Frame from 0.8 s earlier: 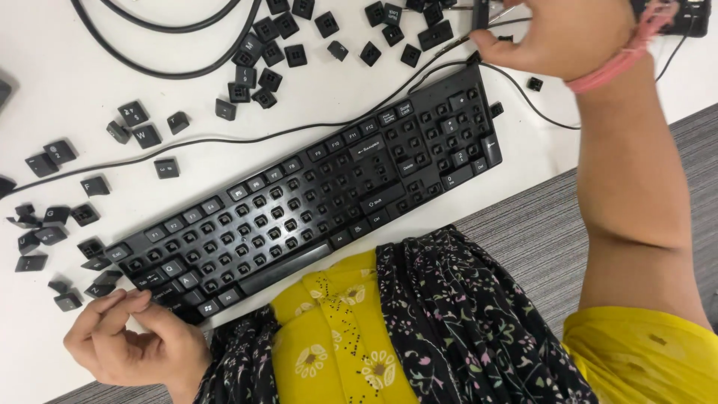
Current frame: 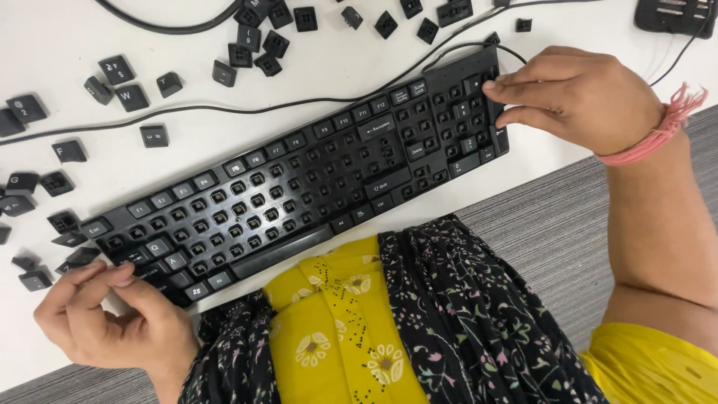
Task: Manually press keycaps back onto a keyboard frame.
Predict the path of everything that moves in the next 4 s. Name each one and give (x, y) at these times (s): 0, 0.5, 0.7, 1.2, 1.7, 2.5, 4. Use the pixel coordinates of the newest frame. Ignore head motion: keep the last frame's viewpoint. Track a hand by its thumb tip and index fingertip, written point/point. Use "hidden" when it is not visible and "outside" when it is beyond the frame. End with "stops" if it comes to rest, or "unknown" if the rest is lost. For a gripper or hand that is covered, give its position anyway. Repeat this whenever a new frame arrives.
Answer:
small square black keycap: hidden outside outside outside (524, 3) (530, 68) (469, 121)
right hand: (499, 121)/(487, 92) (516, 85)/(514, 66) (550, 12)/outside outside (522, 20)/(536, 4) (545, 65)/(530, 47) (476, 121)/(467, 110)

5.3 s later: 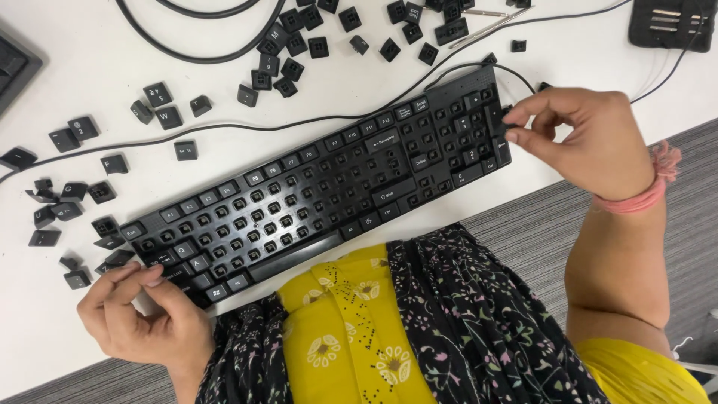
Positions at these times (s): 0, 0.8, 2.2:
small square black keycap: (508, 127) (553, 76) hidden
right hand: (508, 133)/(510, 117) (565, 69)/(560, 66) (453, 96)/(451, 69)

